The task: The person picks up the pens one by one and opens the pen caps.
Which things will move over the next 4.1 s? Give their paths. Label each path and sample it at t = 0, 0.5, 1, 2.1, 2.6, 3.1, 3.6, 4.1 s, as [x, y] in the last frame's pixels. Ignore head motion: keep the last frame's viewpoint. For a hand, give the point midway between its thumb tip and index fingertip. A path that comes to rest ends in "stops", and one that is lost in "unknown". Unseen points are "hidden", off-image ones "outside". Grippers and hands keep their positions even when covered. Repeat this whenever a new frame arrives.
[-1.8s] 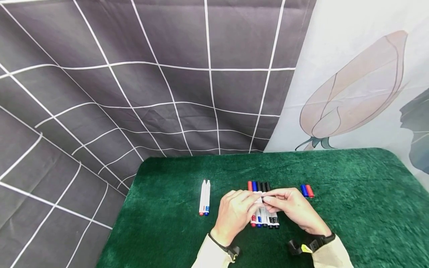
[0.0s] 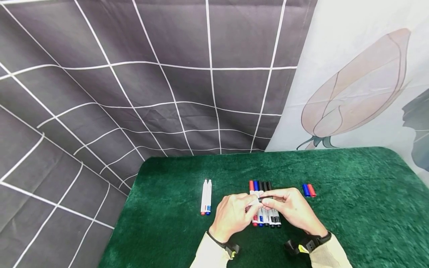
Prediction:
white marker with black end: [253, 203] [252, 203] [250, 203] [249, 203] [247, 199] [243, 196] [237, 187] [221, 178]
black marker cap: [264, 199] [264, 199] [263, 200] [263, 199] [262, 194] [271, 184] [280, 177] [289, 175]
left hand: [263, 205] [259, 209] [258, 209] [260, 208] [260, 201] [255, 197] [243, 187] [228, 175]
right hand: [265, 200] [264, 200] [264, 200] [262, 200] [265, 194] [275, 182] [284, 176] [294, 176]

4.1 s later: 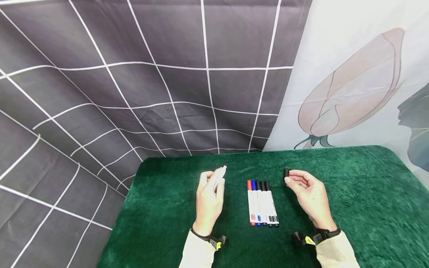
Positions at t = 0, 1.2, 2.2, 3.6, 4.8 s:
white marker with black end: [219, 178] [197, 181] [194, 185] [199, 187] [198, 197]
black marker cap: [286, 174] [306, 177] [313, 184] [312, 187] hidden
left hand: [225, 175] [198, 182] [196, 190] [200, 191] [223, 182]
right hand: [291, 176] [311, 179] [321, 186] [320, 188] [306, 183]

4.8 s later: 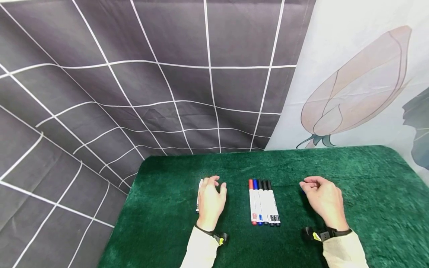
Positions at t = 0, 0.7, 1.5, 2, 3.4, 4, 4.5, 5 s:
white marker with red end: [253, 206] [253, 206] [252, 204] [245, 195] [253, 195] [255, 196] stops
red marker cap: [251, 184] [251, 184] [251, 184] [246, 184] [262, 193] [261, 196] stops
left hand: [225, 181] [249, 195] [256, 205] [249, 204] [257, 193] [263, 196] stops
right hand: [308, 183] [295, 184] [291, 185] [288, 186] [264, 193] [264, 196] stops

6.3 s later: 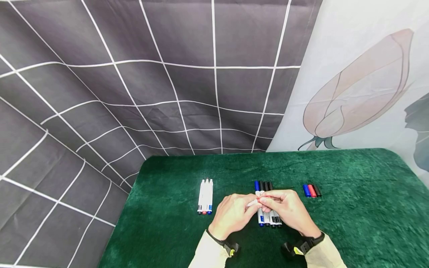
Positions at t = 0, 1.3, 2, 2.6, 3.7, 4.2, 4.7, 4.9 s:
white marker with red end: [252, 203] [251, 201] [246, 195] [240, 185] [198, 180] [196, 183] [197, 185] [199, 185]
red marker cap: [263, 199] [264, 197] [270, 185] [281, 181] [320, 182] [323, 185] [321, 186] [320, 187]
left hand: [263, 207] [260, 206] [256, 200] [242, 184] [200, 181] [197, 187] [199, 191] [199, 192]
right hand: [263, 198] [263, 199] [271, 183] [284, 178] [327, 185] [332, 188] stops

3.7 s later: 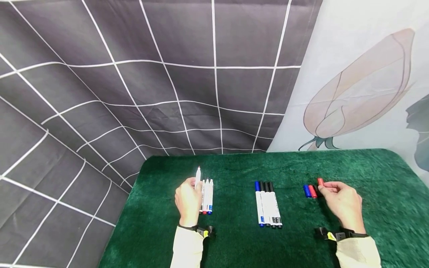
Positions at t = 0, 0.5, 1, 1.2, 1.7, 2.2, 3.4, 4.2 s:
white marker with red end: [198, 179] [196, 183] [197, 185] [199, 185] [199, 186] [196, 195] stops
white marker with blue cap: [259, 204] [259, 204] [259, 204] [259, 204] [259, 204] [259, 204] [259, 200] [249, 190]
left hand: [200, 181] [197, 187] [199, 191] [200, 192] [200, 193] [200, 183] [265, 209] [249, 201]
right hand: [327, 186] [332, 188] [330, 189] [329, 189] [329, 190] [332, 187] [297, 185] [290, 187]

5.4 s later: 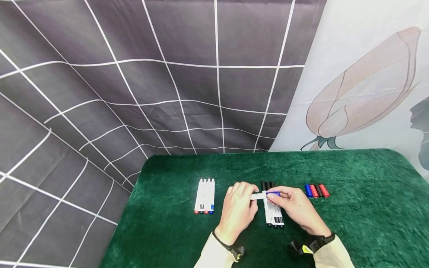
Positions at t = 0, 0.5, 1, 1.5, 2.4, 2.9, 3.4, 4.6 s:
left hand: [259, 196] [266, 198] [266, 199] [265, 202] [264, 204] [263, 206] [262, 208] [258, 205]

